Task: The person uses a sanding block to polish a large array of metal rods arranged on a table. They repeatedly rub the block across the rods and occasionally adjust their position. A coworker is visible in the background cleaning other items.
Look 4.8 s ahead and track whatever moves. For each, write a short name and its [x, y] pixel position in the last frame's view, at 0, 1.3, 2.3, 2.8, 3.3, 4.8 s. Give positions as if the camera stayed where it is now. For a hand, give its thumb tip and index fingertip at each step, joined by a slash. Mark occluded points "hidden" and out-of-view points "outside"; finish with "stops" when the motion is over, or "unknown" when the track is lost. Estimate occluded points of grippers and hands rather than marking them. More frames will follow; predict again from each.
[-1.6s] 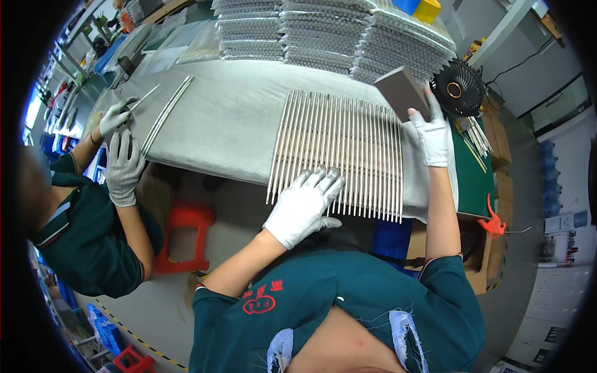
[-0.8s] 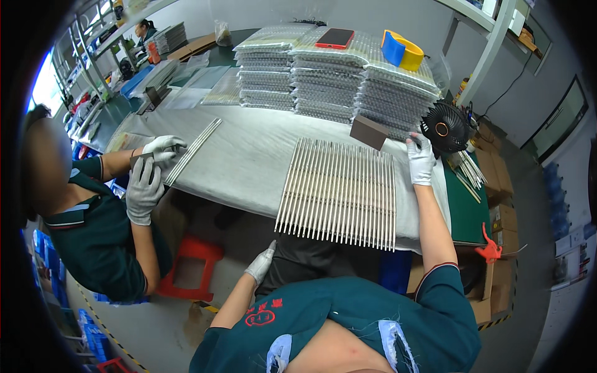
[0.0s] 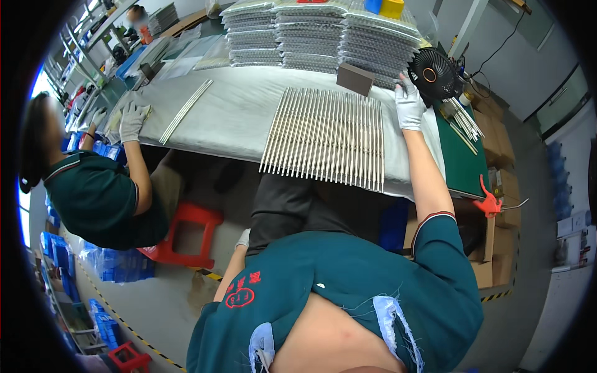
left hand: [254, 223]/[261, 227] [285, 196]/[277, 195] [286, 207]/[282, 204] [299, 191]/[296, 177] [291, 190]/[291, 180] [257, 136]/[257, 115]
right hand: [398, 86]/[401, 75] [402, 90]/[407, 80] [372, 95]/[375, 77] [375, 97]/[381, 76] [373, 96]/[378, 78] [375, 95]/[391, 72]

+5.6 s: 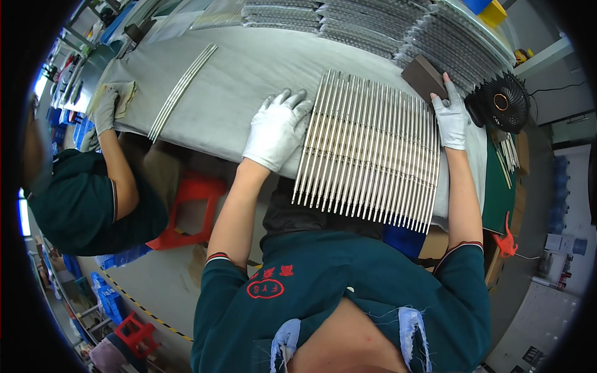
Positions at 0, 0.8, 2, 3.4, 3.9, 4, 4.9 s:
left hand: [306, 117]/[308, 99] [267, 93]/[278, 84] [298, 118]/[303, 101] [295, 119]/[304, 103] [295, 118]/[303, 103] [294, 119]/[303, 103] [301, 110]/[318, 87]
right hand: [431, 96]/[445, 73] [432, 95]/[456, 73] [429, 95]/[447, 74] [430, 96]/[445, 76] [428, 95]/[446, 75] [428, 95]/[446, 75] [441, 92]/[462, 76]

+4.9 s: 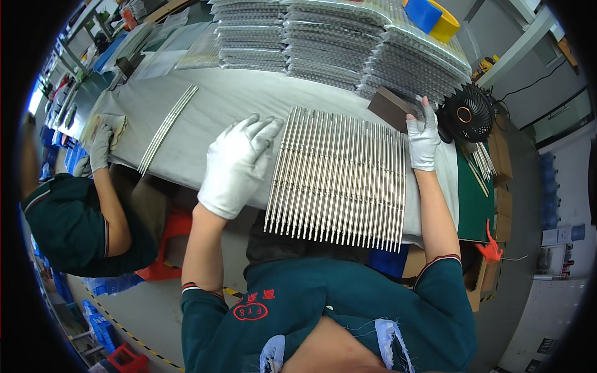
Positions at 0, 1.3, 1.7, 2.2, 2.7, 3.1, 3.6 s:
left hand: [268, 147]/[280, 125] [293, 171]/[285, 143] [239, 137]/[233, 122] [241, 137]/[237, 127] stops
right hand: [406, 116]/[424, 98] [408, 118]/[415, 111] [412, 117]/[419, 105] stops

